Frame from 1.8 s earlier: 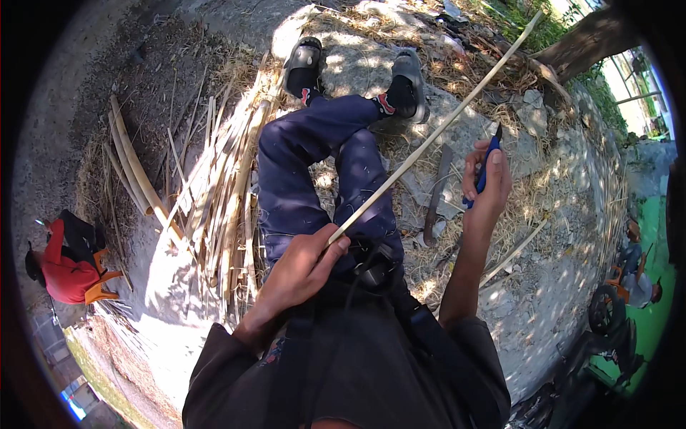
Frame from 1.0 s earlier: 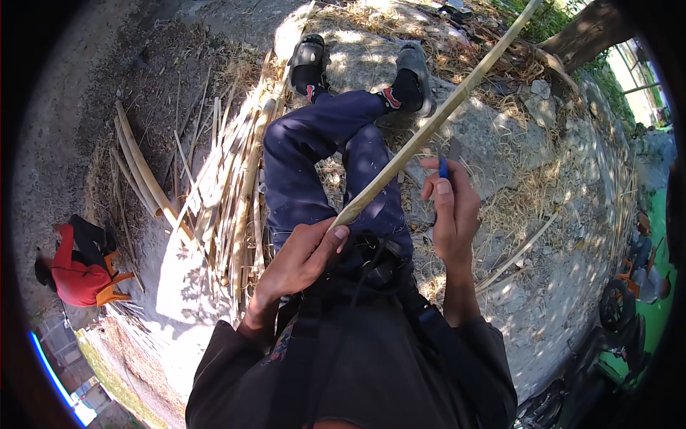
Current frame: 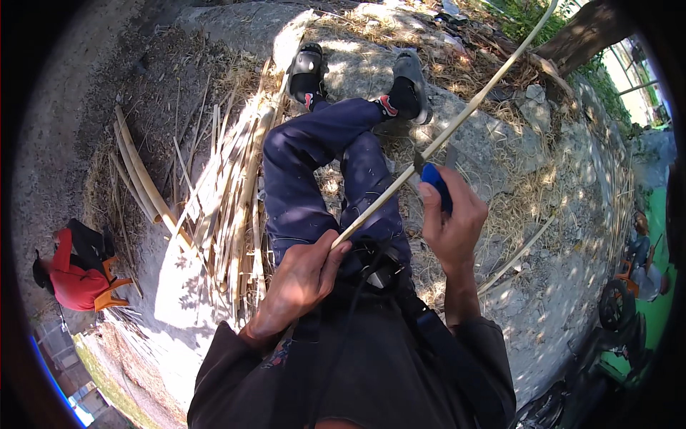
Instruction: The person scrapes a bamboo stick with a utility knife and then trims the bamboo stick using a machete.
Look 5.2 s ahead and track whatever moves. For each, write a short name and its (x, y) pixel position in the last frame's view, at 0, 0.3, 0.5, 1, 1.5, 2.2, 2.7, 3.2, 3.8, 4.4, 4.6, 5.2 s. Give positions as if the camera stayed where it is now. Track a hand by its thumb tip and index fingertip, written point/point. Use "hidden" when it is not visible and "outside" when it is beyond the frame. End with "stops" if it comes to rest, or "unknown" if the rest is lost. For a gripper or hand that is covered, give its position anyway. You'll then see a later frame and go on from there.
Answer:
long bamboo strip: (405, 175) (410, 184) (400, 177) (405, 177) (405, 176) (407, 163) (393, 168) (397, 171) (407, 173) (405, 149) (412, 150) (410, 156)
blue utility knife: (434, 180) (473, 184) (388, 232) (384, 232) (422, 196) (517, 80) (401, 187) (376, 229) (434, 180) (507, 129) (477, 135) (454, 155)
left hand: (345, 246)/(340, 246) (357, 252)/(352, 249) (352, 247)/(349, 244) (353, 246)/(350, 242) (350, 250)/(343, 253) (321, 263)/(315, 267) (328, 238)/(331, 269) (337, 243)/(335, 253) (335, 254)/(330, 261) (314, 252)/(314, 260) (315, 246)/(313, 249) (360, 209)/(357, 220)
right hand: (419, 183)/(430, 173) (460, 182)/(462, 177) (375, 240)/(386, 225) (370, 239)/(385, 223) (404, 204)/(420, 189) (512, 85)/(509, 90) (400, 193)/(405, 177) (368, 240)/(385, 223) (425, 185)/(443, 177) (525, 109)/(499, 100) (463, 123)/(448, 109) (419, 149)/(414, 134)

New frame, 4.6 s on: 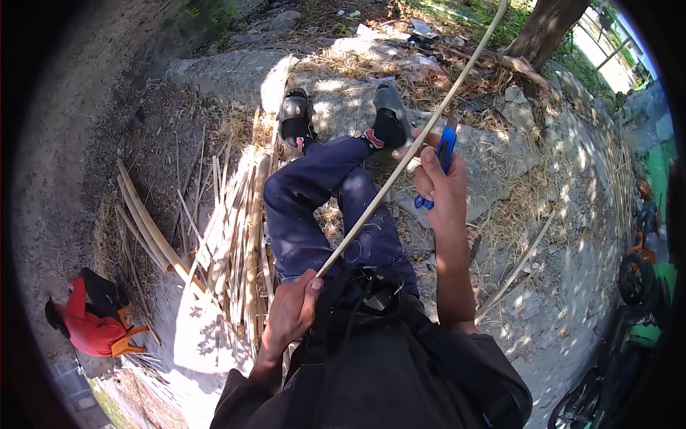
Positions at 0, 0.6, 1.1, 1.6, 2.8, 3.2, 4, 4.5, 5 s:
long bamboo strip: (390, 180) (384, 188) (383, 193) (382, 190) (394, 192) (391, 206) (384, 198) (385, 197) (358, 212)
blue utility knife: (443, 156) (423, 179) (380, 231) (379, 229) (442, 177) (439, 185) (385, 233) (418, 185) (439, 103)
left hand: (317, 281)/(316, 283) (348, 242)/(349, 253) (354, 248)/(352, 247) (353, 251)/(348, 244) (337, 264)/(337, 274) (357, 250)/(357, 259) (361, 246)/(354, 245) (350, 260)/(343, 260) (330, 270)/(321, 277)
right hand: (426, 148)/(413, 137) (390, 181)/(386, 168) (371, 244)/(381, 222) (376, 233)/(384, 214) (417, 177)/(415, 166) (403, 182)/(402, 174) (377, 241)/(383, 217) (406, 191)/(415, 177) (432, 101)/(436, 103)

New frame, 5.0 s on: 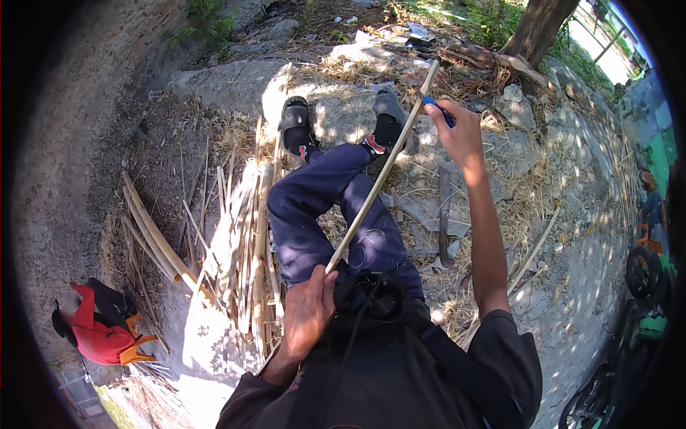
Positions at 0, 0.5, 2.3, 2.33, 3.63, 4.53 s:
long bamboo strip: (359, 218) (354, 214) (375, 237) (375, 237) (378, 235) (374, 227)
blue utility knife: (435, 107) (438, 155) (388, 256) (388, 256) (383, 253) (385, 241)
left hand: (333, 275)/(325, 282) (327, 262)/(326, 269) (366, 269)/(350, 266) (365, 269)/(350, 266) (355, 266)/(355, 279) (352, 267)/(350, 273)
right hand: (428, 106)/(433, 107) (435, 140)/(418, 135) (378, 263)/(386, 244) (379, 262)/(387, 244) (376, 260)/(384, 245) (376, 248)/(387, 232)

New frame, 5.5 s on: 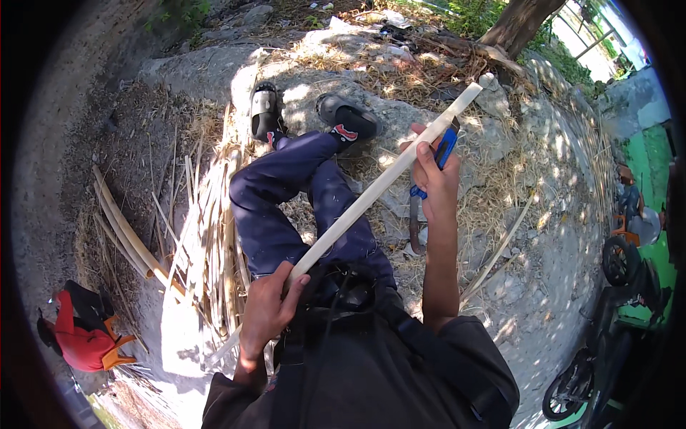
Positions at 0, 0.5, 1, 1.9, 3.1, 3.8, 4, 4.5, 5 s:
long bamboo strip: (345, 222) (336, 222) (334, 214) (340, 221) (334, 224) (343, 221) (344, 221) (347, 237) (346, 236)
blue utility knife: (443, 152) (453, 167) (382, 211) (364, 227) (421, 191) (366, 231) (368, 230) (433, 180) (447, 158)
left hand: (304, 277)/(293, 282) (302, 263)/(285, 262) (299, 261)/(287, 270) (313, 265)/(302, 277) (326, 259)/(300, 252) (329, 251)/(313, 256) (329, 253)/(313, 259) (324, 271)/(306, 283) (319, 276)/(303, 287)
right hand: (423, 142)/(416, 129) (432, 154)/(424, 151) (379, 212)/(380, 196) (351, 234)/(361, 214) (395, 184)/(389, 178) (352, 240)/(363, 221) (353, 237)/(365, 220) (414, 180)/(420, 177) (444, 161)/(436, 158)

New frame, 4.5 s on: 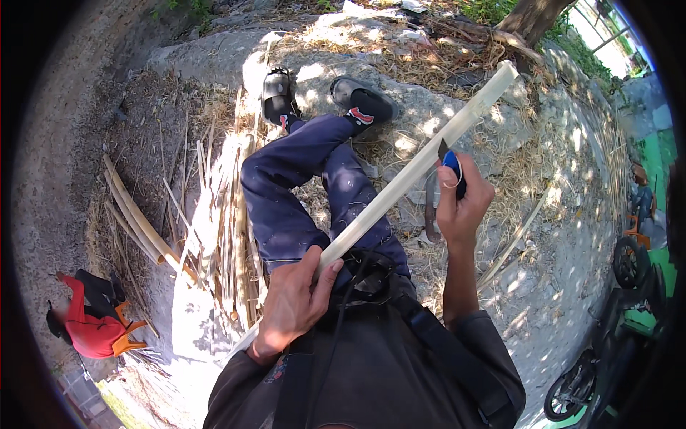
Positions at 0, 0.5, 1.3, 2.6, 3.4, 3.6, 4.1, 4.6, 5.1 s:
long bamboo strip: (362, 224) (362, 223) (359, 224) (349, 222) (342, 215) (344, 218) (346, 225) stops
blue utility knife: (453, 167) (469, 145) (381, 224) (438, 140) (358, 221) (360, 228) (412, 173) (372, 220) (389, 199)
left hand: (337, 260)/(318, 272) (332, 265)/(315, 276) (334, 250)/(331, 267) (321, 259)/(318, 277) (326, 238)/(328, 255) (331, 242)/(327, 248) (333, 251)/(324, 256) stops
right hand: (434, 167)/(440, 164) (465, 148)/(456, 145) (370, 233)/(377, 209) (427, 139)/(434, 132) (352, 232)/(365, 214) (354, 239)/(365, 220) (401, 178)/(410, 168) (365, 231)/(375, 214) (372, 217)/(383, 201)

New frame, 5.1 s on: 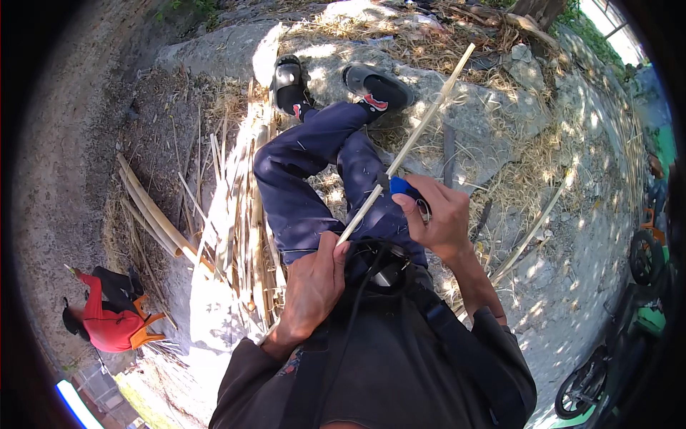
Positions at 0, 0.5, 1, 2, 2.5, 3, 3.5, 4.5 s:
long bamboo strip: (359, 214) (354, 217) (335, 211) (322, 180) (331, 198) (351, 216) (363, 218) (375, 228)
blue utility knife: (403, 188) (448, 126) (447, 144) (423, 196) (450, 182) (463, 175) (472, 171) (405, 228)
left hand: (343, 242)/(334, 248) (339, 246)/(331, 253) (322, 218)/(316, 232) (325, 195)/(326, 192) (337, 213)/(349, 206) (350, 234)/(366, 222) (348, 234)/(351, 246) (371, 253)/(371, 252)
right hand: (386, 206)/(397, 189) (437, 127)/(445, 122) (453, 130)/(437, 146) (426, 200)/(428, 195) (450, 170)/(444, 167) (462, 167)/(436, 143) (467, 156)/(450, 151) (391, 231)/(399, 207)

